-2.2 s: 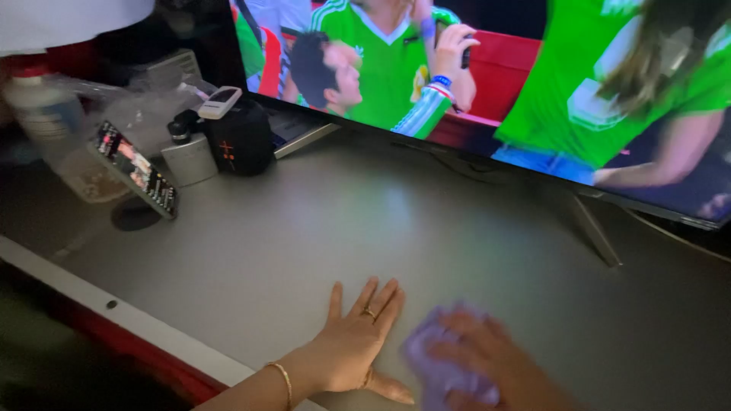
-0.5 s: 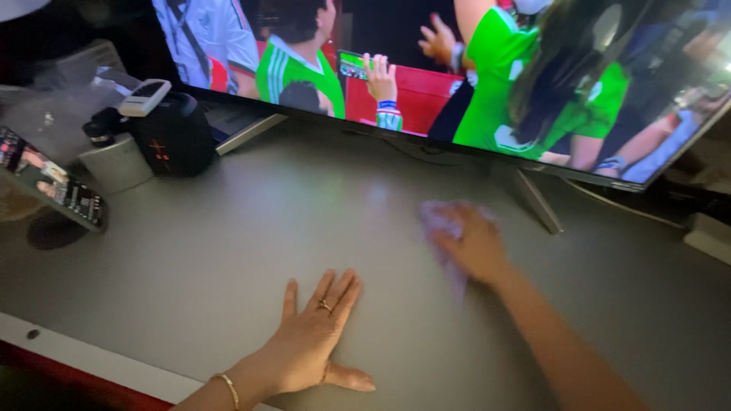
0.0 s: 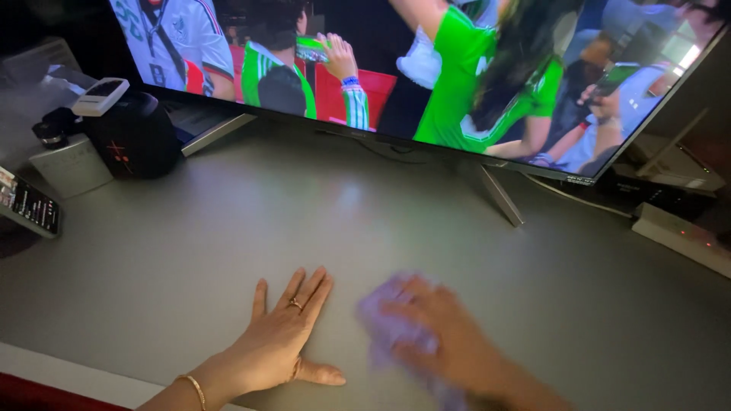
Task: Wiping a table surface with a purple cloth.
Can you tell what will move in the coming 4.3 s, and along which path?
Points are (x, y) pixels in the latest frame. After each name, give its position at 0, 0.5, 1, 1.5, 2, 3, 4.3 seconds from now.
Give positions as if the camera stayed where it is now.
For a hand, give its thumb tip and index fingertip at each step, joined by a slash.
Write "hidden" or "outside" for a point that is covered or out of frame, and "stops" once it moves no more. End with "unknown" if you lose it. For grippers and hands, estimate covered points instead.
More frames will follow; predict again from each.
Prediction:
purple cloth: (400, 323) (374, 254) (317, 195) (451, 203) (330, 178) (220, 178) (151, 306)
left hand: (343, 390)/(323, 280) (340, 380)/(323, 285) (326, 315)/(323, 282) (324, 319)/(316, 274) (256, 334)/(234, 275) unknown
right hand: (400, 352)/(386, 310) (359, 258)/(362, 230) (305, 198)/(310, 178) (431, 206)/(443, 186) (314, 182)/(321, 160) (202, 189)/(198, 166) (108, 368)/(90, 320)

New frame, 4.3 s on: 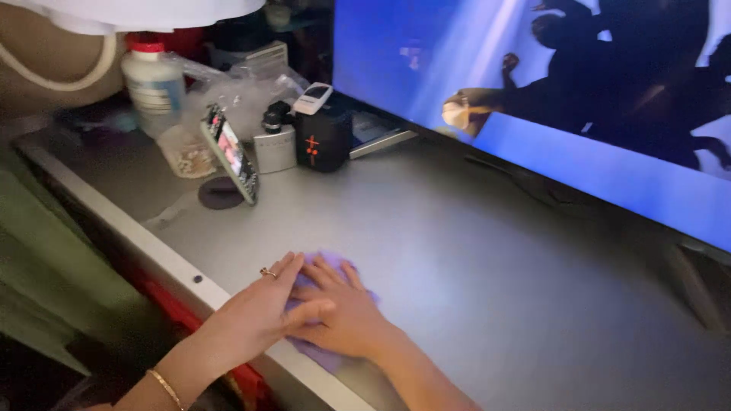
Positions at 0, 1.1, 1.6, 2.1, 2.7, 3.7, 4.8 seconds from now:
purple cloth: (327, 291) (400, 243) (496, 257) (635, 314) outside (368, 272) (530, 315)
left hand: (325, 309)/(299, 254) (399, 321)/(363, 256) (507, 348)/(473, 283) (584, 378)/(558, 305) outside/(560, 343) (373, 321)/(335, 251) (583, 402)/(525, 304)
right hand: (291, 333)/(284, 287) (383, 247)/(385, 222) (478, 254)/(484, 233) (615, 307)/(627, 285) outside (351, 293)/(346, 257) (508, 341)/(507, 299)

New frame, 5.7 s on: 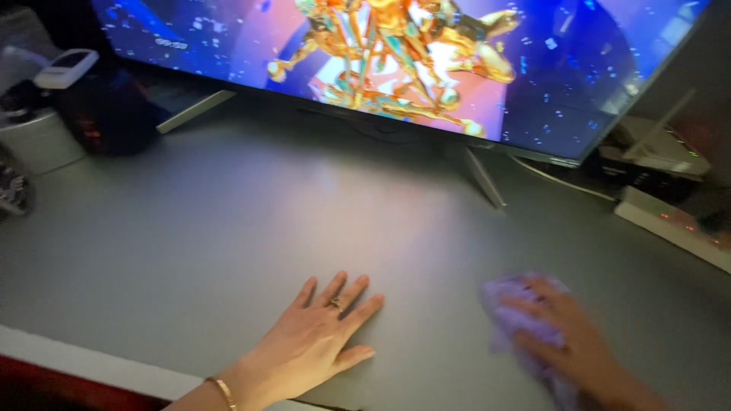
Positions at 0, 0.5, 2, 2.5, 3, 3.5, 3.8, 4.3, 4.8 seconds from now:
purple cloth: (528, 320) (254, 350) (194, 238) (299, 219) (427, 235) (648, 288) (725, 330) (496, 362) outside
left hand: (369, 353)/(376, 296) (239, 322)/(216, 265) (222, 256)/(200, 218) (323, 237)/(313, 206) (415, 287)/(419, 238) (466, 367)/(473, 297) (496, 397)/(506, 326) outside/(516, 334) (490, 387)/(504, 325)
right hand: (519, 336)/(512, 299) (231, 399)/(211, 357) (173, 272)/(164, 233) (280, 246)/(280, 209) (407, 237)/(415, 211) (615, 277)/(631, 252) (687, 307)/(712, 290) (476, 389)/(475, 339) outside

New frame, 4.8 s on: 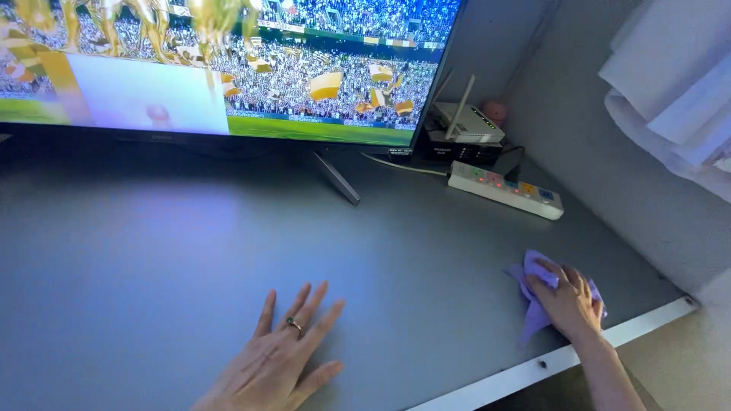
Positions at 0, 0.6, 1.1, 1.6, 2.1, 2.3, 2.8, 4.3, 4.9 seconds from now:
purple cloth: (548, 291) (284, 365) (424, 289) (470, 243) (360, 173) (347, 166) (359, 171) (570, 250) (462, 302)
left hand: (341, 364)/(339, 305) (307, 307)/(318, 261) (321, 350)/(321, 301) (369, 260)/(357, 224) (370, 256)/(352, 210) (370, 260)/(349, 211) (371, 257)/(352, 209) (434, 261)/(413, 230) (451, 284)/(454, 239)
right hand: (524, 281)/(535, 261) outside/(246, 372) (412, 294)/(409, 265) (461, 248)/(464, 226) (341, 173)/(338, 162) (323, 162)/(325, 159) (338, 169)/(340, 159) (562, 248)/(560, 234) (511, 316)/(502, 295)

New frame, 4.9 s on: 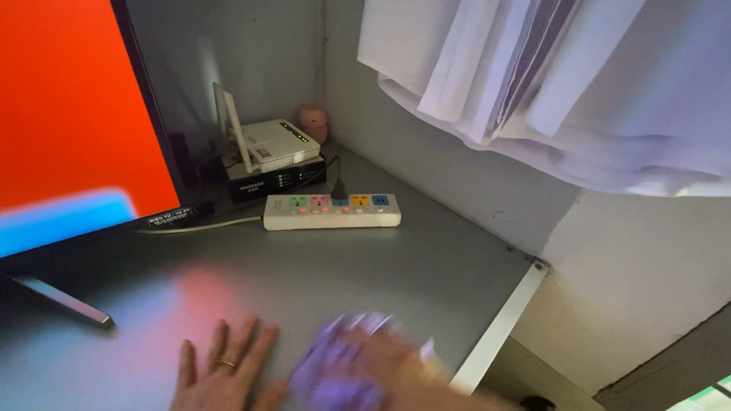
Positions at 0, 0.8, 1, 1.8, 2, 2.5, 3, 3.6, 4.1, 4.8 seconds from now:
purple cloth: (346, 363) (346, 370) (443, 282) (338, 312) (440, 253) (326, 282) (392, 259) (320, 336) (439, 272) (351, 395)
left hand: (290, 385)/(268, 326) (308, 389)/(295, 330) (308, 389)/(296, 336) (299, 376)/(284, 312) (302, 376)/(285, 314) (293, 363)/(266, 305) (295, 365)/(271, 319) (279, 358)/(249, 304) (252, 349)/(244, 312) (260, 352)/(248, 308)
right hand: (406, 354)/(388, 334) outside/(341, 365) (433, 290)/(427, 267) (335, 333)/(324, 294) (424, 255)/(423, 237) (312, 299)/(304, 279) (378, 269)/(374, 242) (306, 378)/(300, 327) (426, 283)/(426, 259) outside/(334, 378)

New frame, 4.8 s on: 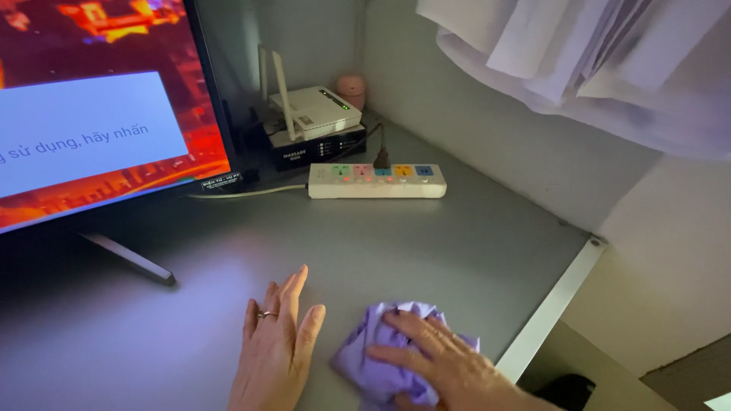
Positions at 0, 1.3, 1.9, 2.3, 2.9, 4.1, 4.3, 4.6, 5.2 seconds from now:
purple cloth: (400, 352) (492, 219) (279, 219) (243, 253) (314, 304) (492, 217) (460, 226) (332, 308) (482, 220)
left hand: (315, 308)/(297, 268) (305, 302)/(283, 267) (288, 296)/(264, 263) (240, 288)/(200, 266) (250, 291)/(226, 266) unknown
right hand: (396, 389)/(382, 336) (469, 217)/(482, 196) (257, 230)/(267, 199) (230, 281)/(216, 247) (305, 335)/(295, 306) (464, 217)/(472, 197) (433, 225)/(446, 206) (322, 346)/(316, 311) (460, 217)/(475, 195)

